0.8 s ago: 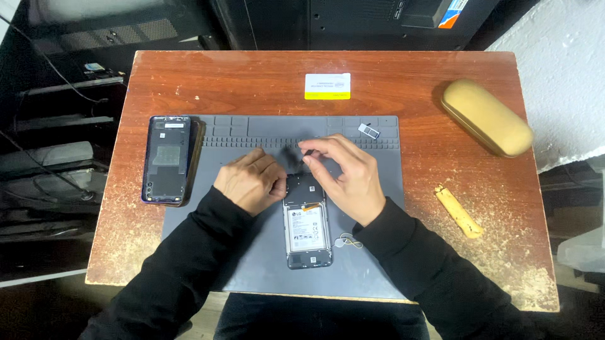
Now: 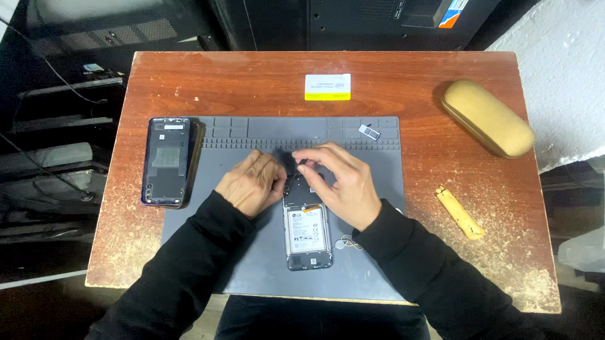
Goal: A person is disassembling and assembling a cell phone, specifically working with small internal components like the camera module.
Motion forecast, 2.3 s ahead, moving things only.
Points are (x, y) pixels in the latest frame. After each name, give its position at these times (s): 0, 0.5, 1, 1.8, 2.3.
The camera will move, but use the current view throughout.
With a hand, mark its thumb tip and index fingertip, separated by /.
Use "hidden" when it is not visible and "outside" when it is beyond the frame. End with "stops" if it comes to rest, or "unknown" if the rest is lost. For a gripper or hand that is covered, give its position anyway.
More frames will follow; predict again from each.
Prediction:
small precision screwdriver: (302, 163) (313, 151) (313, 152) (288, 173) (294, 176)
left hand: (282, 177)/(274, 177) (283, 151)/(277, 148) (285, 145)/(281, 142) (280, 162)/(273, 158) (285, 197)/(281, 197)
right hand: (302, 166)/(294, 156) (317, 150)/(310, 141) (315, 150)/(310, 142) (287, 177)/(282, 168) (291, 171)/(289, 166)

